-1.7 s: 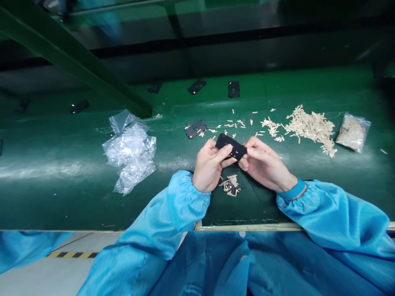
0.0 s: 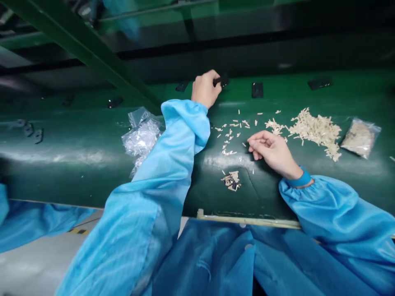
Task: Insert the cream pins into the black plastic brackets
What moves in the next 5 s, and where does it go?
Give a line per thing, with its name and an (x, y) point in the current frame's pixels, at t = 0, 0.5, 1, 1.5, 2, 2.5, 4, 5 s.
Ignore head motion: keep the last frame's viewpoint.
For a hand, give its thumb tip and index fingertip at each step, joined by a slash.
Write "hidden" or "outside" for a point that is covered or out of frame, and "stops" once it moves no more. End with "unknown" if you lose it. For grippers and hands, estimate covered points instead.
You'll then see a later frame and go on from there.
black plastic bracket: (221, 81) (213, 141) (211, 151) (216, 151) (215, 147) (217, 147) (214, 147) (215, 141)
small cream pin: hidden hidden (235, 175) (237, 158) (237, 156) (238, 153) hidden hidden
left hand: (221, 88)/(220, 86) (222, 136)/(218, 134) (229, 146)/(226, 143) (238, 158)/(232, 149) (235, 152)/(228, 146) (234, 151)/(229, 144) (236, 152)/(228, 141) (226, 140)/(224, 139)
right hand: (249, 143)/(249, 143) (233, 178)/(235, 173) (236, 176)/(240, 178) (237, 159)/(241, 161) (237, 158)/(241, 156) (239, 153)/(243, 155) (262, 135)/(263, 138) (242, 154)/(247, 156)

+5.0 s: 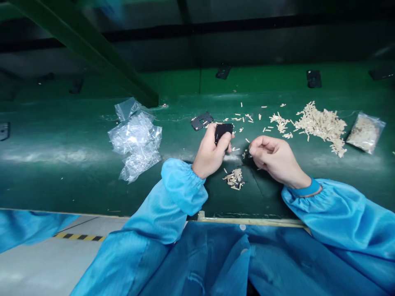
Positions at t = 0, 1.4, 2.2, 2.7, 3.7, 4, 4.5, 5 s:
black plastic bracket: (224, 133) (237, 141) (237, 142) (236, 143) (233, 140) (235, 141) (240, 144) (228, 135)
left hand: (229, 134)/(227, 133) (237, 143)/(237, 137) (239, 143)/(239, 137) (238, 144)/(240, 138) (235, 139)/(236, 135) (237, 141)/(239, 136) (241, 144)/(241, 142) (232, 134)/(222, 132)
right hand: (248, 149)/(252, 152) (245, 154)/(247, 153) (244, 153)/(248, 153) (243, 155)/(248, 158) (244, 150)/(247, 153) (245, 151)/(247, 154) (250, 148)/(251, 155) (254, 139)/(249, 145)

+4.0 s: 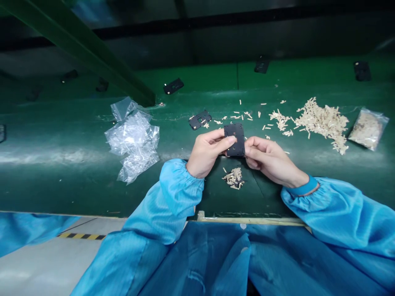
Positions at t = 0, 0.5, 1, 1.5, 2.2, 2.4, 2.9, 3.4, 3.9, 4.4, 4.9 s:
black plastic bracket: (235, 140) (239, 143) (228, 133) (233, 136) (235, 137) (237, 139) (236, 142) (287, 62) stops
black plastic bracket: (173, 86) (173, 86) (173, 86) (173, 86) (173, 86) (173, 86) (173, 86) (173, 86) (210, 74) (217, 122) (217, 129)
left hand: (236, 140)/(238, 134) (240, 143)/(240, 140) (231, 132)/(221, 130) (233, 135)/(221, 136) (236, 136)/(224, 138) (237, 137)/(225, 140) (239, 141)/(226, 144) (221, 109)/(220, 114) (206, 75)/(206, 83) (221, 123)/(217, 119) (224, 128)/(222, 121)
right hand: (245, 150)/(247, 153) (249, 147)/(250, 154) (253, 137)/(249, 144) (249, 144)/(251, 152) (253, 140)/(249, 142) (249, 146)/(250, 145) (245, 144)/(251, 149) (258, 121)/(252, 112) (246, 140)/(240, 136) (241, 151)/(242, 149) (235, 167)/(235, 166)

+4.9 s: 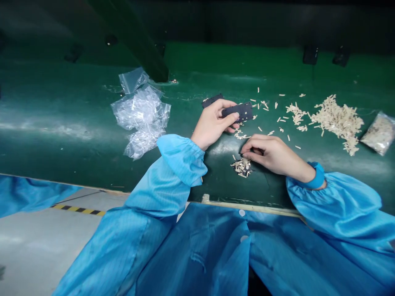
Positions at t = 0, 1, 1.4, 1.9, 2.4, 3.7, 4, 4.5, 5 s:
black plastic bracket: (237, 113) (246, 108) (249, 113) (263, 111) hidden (315, 118) (285, 109) (235, 114) (250, 122)
small cream pin: hidden hidden hidden hidden hidden hidden hidden (243, 150) (251, 140)
left hand: (238, 115)/(236, 108) (242, 115)/(237, 113) (246, 123)/(237, 110) (248, 125)/(237, 116) (245, 141)/(245, 141) (250, 153)/(261, 148) (242, 130)/(238, 126) (237, 115)/(231, 105) (243, 131)/(243, 119)
right hand: (245, 156)/(244, 155) (250, 156)/(248, 159) (249, 152)/(248, 153) (248, 154)/(243, 155) (265, 139)/(265, 128) (265, 142)/(265, 136) (269, 130)/(260, 121) (251, 152)/(243, 147) (255, 145)/(254, 147)

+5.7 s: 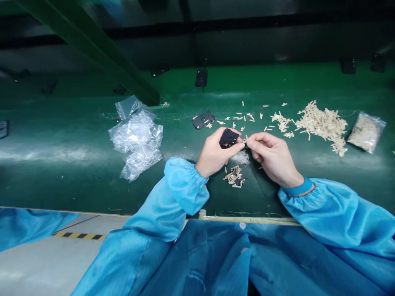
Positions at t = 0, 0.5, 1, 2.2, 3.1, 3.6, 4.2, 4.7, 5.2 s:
black plastic bracket: (229, 138) (228, 139) (232, 144) (228, 140) (228, 145) (225, 136) (236, 136) stops
small cream pin: (245, 141) (242, 147) (242, 148) (243, 146) hidden hidden hidden hidden hidden
left hand: (246, 144)/(237, 135) (241, 146)/(235, 138) (240, 147)/(239, 139) (241, 146)/(237, 137) (241, 158)/(240, 137) (229, 133)/(230, 128) (238, 141)/(231, 138) (240, 144)/(225, 143) (239, 144)/(225, 144)
right hand: (249, 142)/(247, 144) (244, 149)/(246, 149) (243, 149)/(246, 150) (247, 149)/(245, 148) (249, 161)/(251, 164) (249, 147)/(251, 148) (250, 144)/(254, 146) (247, 154)/(249, 153) (246, 155)/(248, 154)

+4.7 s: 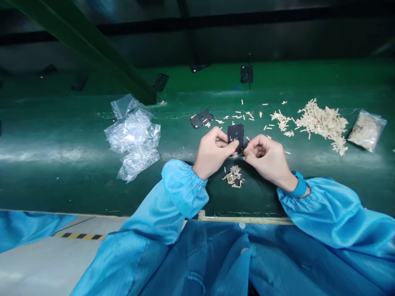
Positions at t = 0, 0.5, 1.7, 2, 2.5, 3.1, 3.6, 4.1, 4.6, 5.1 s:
left hand: (239, 143)/(224, 142) (238, 143)/(224, 144) (241, 141)/(226, 140) (240, 142)/(226, 141) (240, 142)/(225, 142) (240, 141)/(223, 142) (239, 142)/(226, 143) (242, 139)/(232, 142) (242, 143)/(239, 145) (240, 148)/(237, 145)
right hand: (246, 154)/(249, 152) (245, 154)/(248, 153) (245, 152)/(248, 150) (246, 151)/(248, 150) (246, 151)/(249, 150) (247, 147)/(249, 151) (248, 148)/(247, 152) (250, 146)/(249, 150) (245, 158)/(251, 152) (248, 144)/(240, 151)

